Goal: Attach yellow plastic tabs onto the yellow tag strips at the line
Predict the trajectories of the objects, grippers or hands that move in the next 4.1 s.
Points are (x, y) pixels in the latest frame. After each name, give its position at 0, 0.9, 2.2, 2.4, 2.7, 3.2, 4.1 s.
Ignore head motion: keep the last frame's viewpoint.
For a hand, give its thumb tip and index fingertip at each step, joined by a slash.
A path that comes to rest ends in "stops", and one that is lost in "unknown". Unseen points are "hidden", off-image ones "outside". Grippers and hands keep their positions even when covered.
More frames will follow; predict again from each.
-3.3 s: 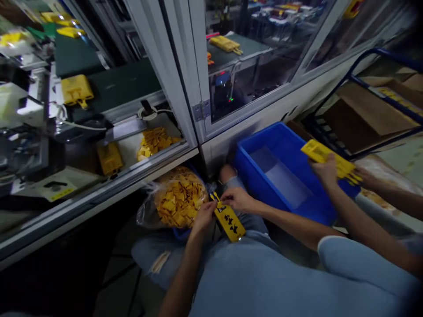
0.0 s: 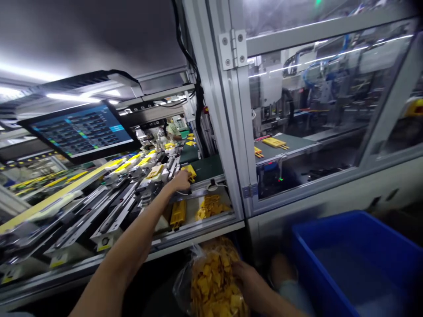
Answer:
yellow tag with black characters: (189, 172) outside outside outside outside outside outside
small yellow plastic tab: hidden (269, 279) outside outside (285, 312) (287, 290) outside
left hand: (186, 186)/(192, 177) outside/(266, 301) outside outside outside outside outside

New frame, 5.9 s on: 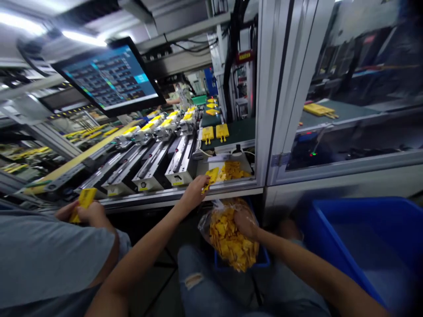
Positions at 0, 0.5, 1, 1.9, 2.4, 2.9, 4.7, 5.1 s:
yellow tag with black characters: (222, 131) (222, 131) (222, 127) (274, 283) (277, 288) (275, 287) (206, 167) (214, 164)
small yellow plastic tab: hidden hidden (268, 218) (278, 243) (272, 259) (275, 262) hidden hidden

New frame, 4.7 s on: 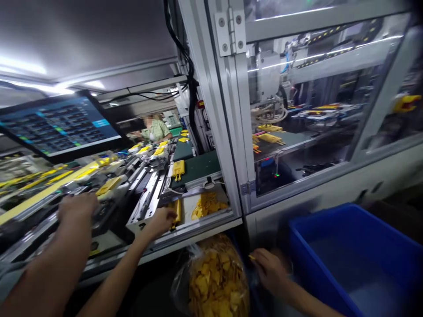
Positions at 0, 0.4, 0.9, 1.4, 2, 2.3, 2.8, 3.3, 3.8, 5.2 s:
yellow tag with black characters: (178, 168) (179, 166) (202, 186) outside outside outside outside outside outside outside
small yellow plastic tab: (252, 257) (253, 258) (260, 250) (275, 287) outside hidden hidden hidden hidden hidden
left hand: (169, 219)/(176, 217) (189, 170)/(181, 175) (199, 195)/(201, 190) (267, 310)/(265, 307) outside outside outside outside outside outside
right hand: (255, 262)/(248, 260) (258, 261)/(250, 261) (262, 249)/(257, 246) (275, 285)/(273, 278) outside outside outside outside outside (269, 311)/outside

